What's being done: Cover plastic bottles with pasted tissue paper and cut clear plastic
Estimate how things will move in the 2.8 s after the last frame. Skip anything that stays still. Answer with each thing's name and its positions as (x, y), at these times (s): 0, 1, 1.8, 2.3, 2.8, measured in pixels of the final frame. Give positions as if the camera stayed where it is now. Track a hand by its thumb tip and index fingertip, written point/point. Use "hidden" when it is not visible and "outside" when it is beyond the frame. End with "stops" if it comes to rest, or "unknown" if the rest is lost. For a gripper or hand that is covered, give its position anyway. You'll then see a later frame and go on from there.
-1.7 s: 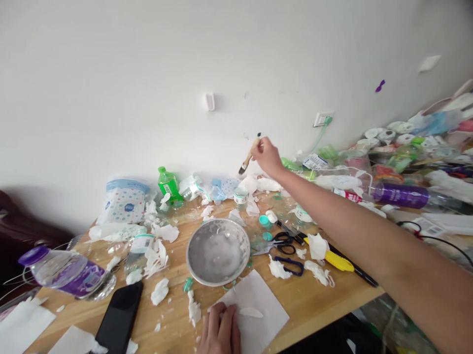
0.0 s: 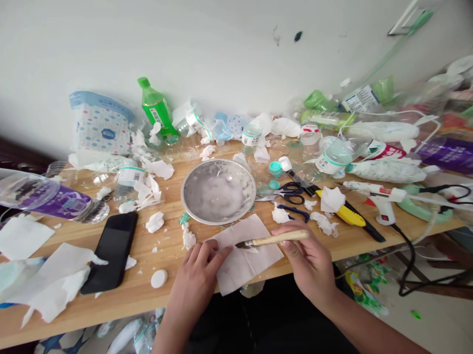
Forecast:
wooden-handled paintbrush: (272, 239) (275, 242) (296, 250) (293, 252) (405, 195)
right hand: (284, 239)/(276, 239) (286, 242)/(277, 239) (304, 255)/(297, 246) (303, 255)/(293, 248) (400, 204)/(436, 178)

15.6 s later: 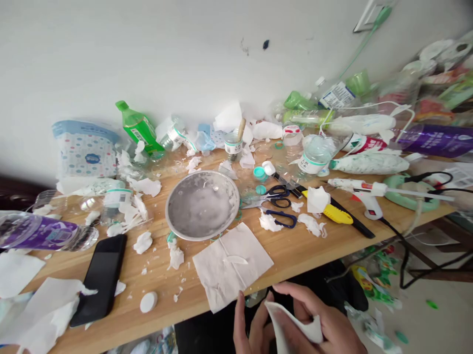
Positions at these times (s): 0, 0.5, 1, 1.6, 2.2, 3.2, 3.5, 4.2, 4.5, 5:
white tissue sheet: hidden (272, 316) (251, 312) (248, 298) (246, 300) (246, 300) (250, 292) (242, 280) (244, 283) (241, 287)
small pasted tissue strip: (236, 260) (236, 260) (236, 260) (232, 259) (232, 261) (239, 273) (233, 262) (230, 256) (233, 253) (228, 254)

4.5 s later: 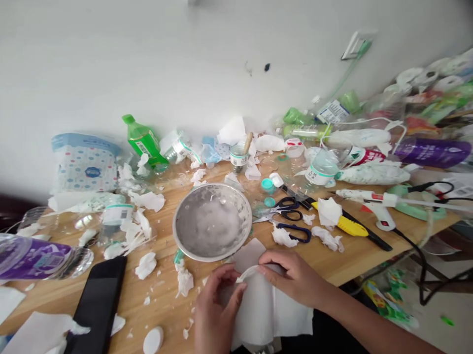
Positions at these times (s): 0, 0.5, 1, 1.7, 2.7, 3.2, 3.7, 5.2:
white tissue sheet: (266, 309) (264, 315) (271, 313) (279, 314) (278, 313) (279, 314) outside outside
small pasted tissue strip: (248, 272) (242, 276) (250, 275) (259, 276) (257, 280) (258, 279) outside hidden
left hand: (239, 283)/(232, 270) (242, 280)/(242, 280) (241, 276)/(242, 281) (237, 277)/(243, 286) (246, 283)/(243, 271) (247, 281)/(245, 273) outside/(264, 345) outside
right hand: (258, 268)/(261, 275) (257, 273)/(258, 278) (260, 268)/(260, 275) (265, 265)/(268, 278) (270, 277)/(274, 284) (269, 275)/(270, 282) outside/(300, 349) outside

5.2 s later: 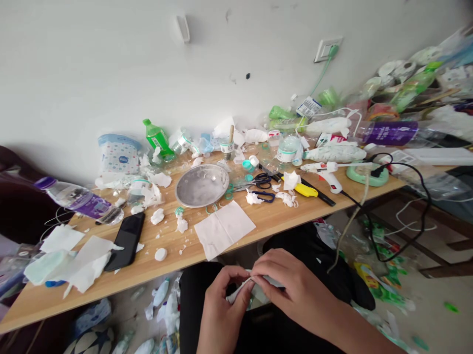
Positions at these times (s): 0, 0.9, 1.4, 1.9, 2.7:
white tissue sheet: (250, 291) (274, 297) (250, 287) (259, 303) (257, 292)
left hand: (251, 280)/(251, 278) (252, 276)/(252, 277) (252, 273)/(248, 270) (262, 284)/(259, 287) (258, 275)/(254, 277)
right hand: (258, 278)/(253, 281) (259, 265)/(256, 274) (259, 270)/(257, 281) (264, 277)/(265, 287) (274, 288)/(264, 278)

